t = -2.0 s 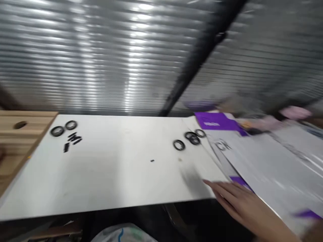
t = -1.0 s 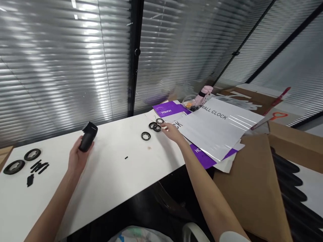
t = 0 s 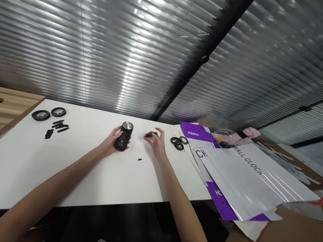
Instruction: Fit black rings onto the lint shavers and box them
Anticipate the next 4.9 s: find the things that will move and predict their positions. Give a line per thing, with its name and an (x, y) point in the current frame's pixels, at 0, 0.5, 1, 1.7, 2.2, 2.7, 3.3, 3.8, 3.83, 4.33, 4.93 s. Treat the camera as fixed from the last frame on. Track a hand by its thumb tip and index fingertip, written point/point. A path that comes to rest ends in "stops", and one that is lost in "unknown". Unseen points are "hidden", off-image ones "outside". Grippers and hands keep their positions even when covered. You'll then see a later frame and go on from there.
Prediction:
black lint shaver: (124, 136) (125, 144) (124, 145) (128, 153) (126, 153) (127, 152) (122, 155) (123, 157) (123, 157) (120, 156) (122, 145)
black plastic ring: (149, 135) (135, 131) (132, 134) (136, 143) (134, 142) (136, 143) (132, 145) (133, 147) (133, 147) (130, 147) (131, 136)
left hand: (125, 131)/(123, 126) (124, 130)/(131, 139) (121, 128)/(130, 134) (136, 156)/(133, 138) (131, 139)/(133, 138) (133, 141)/(134, 138) (129, 141)/(130, 140) (128, 141)/(130, 139) (129, 141)/(130, 139) (129, 140)/(126, 137) (129, 139)/(125, 135)
right hand: (153, 133)/(154, 129) (138, 130)/(134, 126) (135, 132)/(129, 129) (135, 128)/(125, 135) (134, 131)/(127, 136) (134, 129)/(127, 135) (129, 137)/(127, 142) (130, 140)/(125, 143) (130, 139)/(125, 143) (130, 141)/(123, 145) (131, 133)/(129, 131)

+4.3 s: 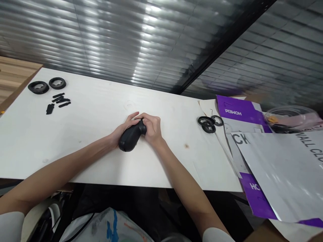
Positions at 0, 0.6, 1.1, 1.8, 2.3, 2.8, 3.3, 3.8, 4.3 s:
black lint shaver: (131, 136) (133, 124) (129, 119) stops
black plastic ring: (143, 127) (144, 114) (142, 112) (142, 113) (141, 112) stops
left hand: (141, 119)/(139, 114) (142, 118)/(138, 113) (140, 121)/(135, 110) (139, 121)/(135, 112) (138, 117)/(134, 111) (139, 119)/(135, 111) (139, 115)/(134, 111) (138, 110)/(133, 111) (132, 100)/(134, 117)
right hand: (143, 120)/(135, 124) (145, 109)/(143, 108) (143, 110)/(138, 112) (140, 115)/(140, 105) (139, 116)/(138, 104) (140, 115)/(139, 107) (142, 110)/(139, 108) (142, 110)/(138, 108) (140, 112)/(138, 106)

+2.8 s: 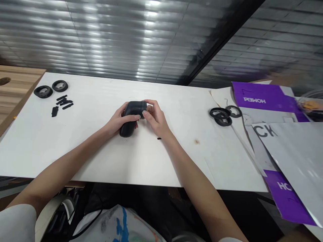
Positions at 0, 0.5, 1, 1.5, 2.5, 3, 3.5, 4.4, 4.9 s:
black lint shaver: (131, 117) (131, 116) (130, 117) (130, 116) (131, 117) (132, 118) (137, 129) (134, 127) (132, 132)
black plastic ring: (144, 109) (143, 108) (144, 108) (143, 107) (144, 108) (144, 109) (139, 111) (133, 109) (135, 114)
left hand: (141, 117)/(137, 108) (141, 112)/(136, 108) (139, 106)/(136, 108) (133, 96)/(137, 114) (132, 95)/(138, 115) (136, 102)/(137, 108) (144, 120)/(141, 116) (136, 118)/(135, 109) (142, 126)/(141, 117)
right hand: (142, 111)/(142, 103) (144, 106)/(141, 104) (143, 107)/(141, 105) (142, 108)/(140, 103) (143, 107)/(141, 105) (145, 105)/(141, 108) (141, 105)/(143, 111) (140, 109)/(135, 108) (136, 117)/(132, 110)

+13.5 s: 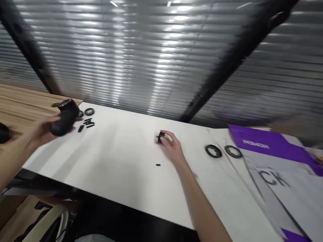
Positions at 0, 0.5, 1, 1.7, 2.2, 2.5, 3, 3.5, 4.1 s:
black lint shaver: hidden (141, 141) (141, 150) (144, 159) (142, 164) (138, 157) (143, 162) (146, 158) (161, 151)
black plastic ring: (161, 137) (161, 140) (159, 141) (157, 149) (158, 153) (152, 155) (158, 153) (160, 150) (176, 148)
right hand: (163, 139)/(163, 132) (160, 140)/(160, 135) (163, 139)/(160, 136) (158, 135)/(156, 146) (159, 136)/(156, 153) (149, 145)/(142, 142) (156, 143)/(147, 139) (159, 141)/(150, 138) (178, 136)/(165, 138)

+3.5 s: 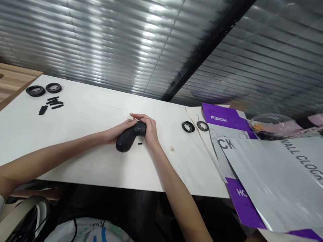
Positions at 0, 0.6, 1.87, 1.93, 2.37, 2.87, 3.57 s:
black lint shaver: (128, 137) (143, 129) stops
black plastic ring: (142, 128) (158, 125) (157, 126) (157, 125) (162, 126) (159, 125) (158, 125)
left hand: (138, 119)/(138, 126) (156, 117)/(157, 119) unknown
right hand: (142, 119)/(133, 116) (160, 113)/(148, 116) (158, 116)/(147, 117) (159, 115)/(148, 117) (165, 113)/(154, 113) (159, 111)/(149, 116) (159, 111)/(153, 118)

